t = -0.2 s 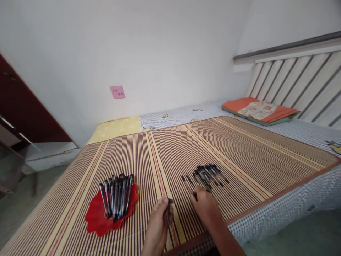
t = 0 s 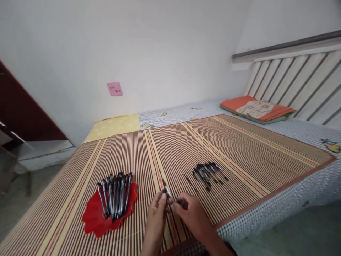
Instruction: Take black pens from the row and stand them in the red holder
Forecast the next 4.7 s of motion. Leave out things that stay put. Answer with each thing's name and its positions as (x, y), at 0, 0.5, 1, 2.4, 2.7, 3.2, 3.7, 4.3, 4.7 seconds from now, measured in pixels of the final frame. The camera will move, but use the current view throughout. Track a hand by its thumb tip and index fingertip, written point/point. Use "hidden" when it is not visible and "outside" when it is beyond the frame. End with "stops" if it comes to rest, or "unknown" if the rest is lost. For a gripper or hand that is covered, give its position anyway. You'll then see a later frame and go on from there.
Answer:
black pen barrel: (168, 193) (156, 197) (148, 198) (164, 198) (165, 199) (166, 201) (166, 206) (166, 204) (168, 207)
thin pen refill: (190, 183) (190, 181) (159, 181) (182, 176) (182, 176) (178, 181) hidden hidden hidden
left hand: (166, 194)/(168, 193) (161, 193)/(163, 196) (158, 193)/(158, 195) (166, 195)/(173, 198) (167, 196)/(173, 191) (170, 198)/(175, 194) (167, 198)/(171, 203) (167, 197)/(170, 202) (170, 198)/(173, 205)
right hand: (175, 203)/(175, 206) (195, 185)/(195, 185) (160, 187)/(161, 189) (191, 167)/(191, 166) (191, 166)/(191, 166) (182, 174)/(180, 172) (171, 184)/(165, 182) (169, 186)/(162, 184) (170, 189)/(167, 186)

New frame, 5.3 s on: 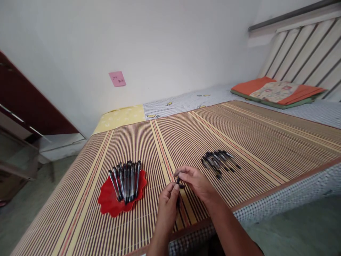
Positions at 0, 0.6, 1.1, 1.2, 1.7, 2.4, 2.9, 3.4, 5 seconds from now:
black pen barrel: (177, 193) (177, 191) (177, 191) (180, 194) (175, 189) (176, 190) (178, 187) (176, 188) (124, 182)
clear and black pen cap: hidden hidden hidden (205, 162) (201, 161) (188, 164) (184, 168) (178, 174) hidden
left hand: (179, 184)/(184, 187) (180, 184)/(183, 185) (177, 184)/(181, 185) (179, 185)/(183, 186) (180, 186)/(175, 184) (178, 184)/(177, 185) (181, 186)/(180, 187) (178, 185)/(179, 186) (127, 182)/(126, 179)
right hand: (178, 174)/(176, 174) (178, 174)/(175, 173) (179, 171)/(175, 171) (180, 171)/(176, 171) (196, 162)/(195, 160) (187, 164)/(187, 161) (184, 168)/(184, 164) (177, 178)/(175, 176) (169, 181)/(168, 183)

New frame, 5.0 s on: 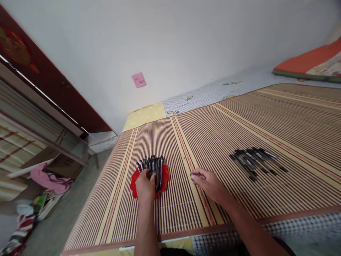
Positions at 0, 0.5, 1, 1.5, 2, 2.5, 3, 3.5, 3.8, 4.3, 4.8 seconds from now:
black pen barrel: (245, 167) (245, 167) (245, 167) (245, 167) (245, 167) (240, 161) (222, 165) (192, 176) (194, 177) stops
thin pen refill: hidden hidden hidden hidden hidden hidden hidden (245, 164) (244, 164) (240, 162) (220, 162)
right hand: (191, 176)/(190, 178) (202, 169)/(189, 180) (193, 169)/(184, 178) (209, 163)/(187, 169) (209, 163)/(183, 169) (236, 165)/(236, 165) (226, 171)/(227, 174) (220, 173)/(219, 173) (248, 171)/(250, 172) (248, 172)/(250, 172) (228, 170)/(229, 174)

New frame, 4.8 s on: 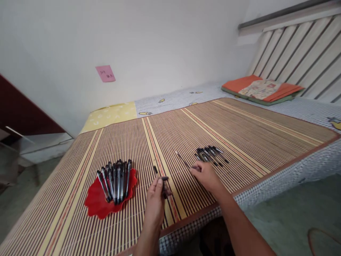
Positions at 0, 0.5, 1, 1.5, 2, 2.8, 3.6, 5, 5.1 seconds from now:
black pen barrel: (160, 181) (153, 183) (166, 185) (167, 184) (171, 185) (172, 185) (172, 187) (172, 191) (173, 190)
thin pen refill: (184, 161) (157, 171) (174, 176) (178, 176) (191, 163) (193, 162) (194, 163) hidden hidden
left hand: (163, 178)/(166, 178) (162, 179)/(161, 179) (175, 186)/(176, 188) (175, 183)/(178, 185) (174, 183)/(181, 189) (174, 184)/(180, 184) (176, 186)/(180, 189) (174, 185)/(175, 182) (175, 186)/(176, 183)
right hand: (191, 169)/(192, 172) (163, 186)/(165, 189) (181, 166)/(175, 162) (180, 167)/(177, 166) (204, 152)/(204, 152) (206, 153)/(204, 152) (204, 153)/(202, 151) (175, 174)/(172, 172) (175, 176)/(172, 171)

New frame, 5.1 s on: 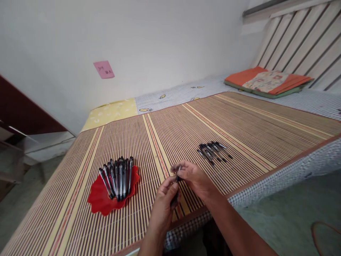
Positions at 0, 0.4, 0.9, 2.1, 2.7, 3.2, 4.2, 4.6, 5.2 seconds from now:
black pen barrel: (176, 187) (176, 186) (175, 185) (172, 183) (169, 182) (170, 185) (174, 183) (172, 184) (170, 180)
clear and black pen cap: hidden hidden (200, 153) (200, 153) (200, 155) (187, 163) (180, 165) (174, 171) (173, 171)
left hand: (178, 182)/(179, 179) (178, 182)/(178, 179) (178, 182)/(178, 179) (177, 182)/(176, 176) (168, 178)/(171, 178) (171, 178)/(172, 177) (177, 181)/(179, 182) (175, 180)/(176, 184) (173, 182)/(176, 183)
right hand: (178, 172)/(175, 168) (178, 171)/(177, 169) (179, 170)/(177, 168) (176, 169)/(173, 169) (202, 158)/(202, 156) (185, 167)/(184, 162) (181, 166)/(181, 165) (175, 173)/(175, 174) (174, 171)/(172, 174)

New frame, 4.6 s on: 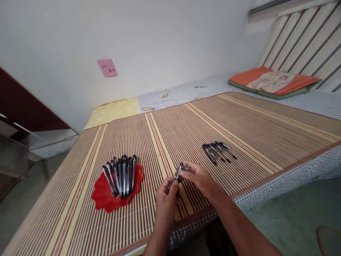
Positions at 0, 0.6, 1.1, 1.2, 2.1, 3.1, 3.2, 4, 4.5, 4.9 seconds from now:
black pen barrel: (176, 183) (175, 179) (166, 178) (147, 178) (131, 175) hidden hidden hidden hidden hidden
clear and black pen cap: (180, 170) (178, 169) (165, 166) (145, 163) hidden hidden hidden hidden hidden hidden
left hand: (180, 179)/(181, 183) (178, 181)/(181, 182) (167, 178)/(169, 178) (150, 176)/(149, 175) (130, 171)/(127, 172) (161, 173)/(172, 166) (164, 173)/(172, 166) (169, 175)/(172, 165) (169, 175)/(173, 169) (167, 175)/(170, 169)
right hand: (180, 172)/(180, 173) (179, 170)/(177, 173) (175, 174)/(173, 177) (173, 178)/(172, 178) (174, 180)/(171, 180) (184, 161)/(172, 169) (184, 161)/(173, 168) unknown

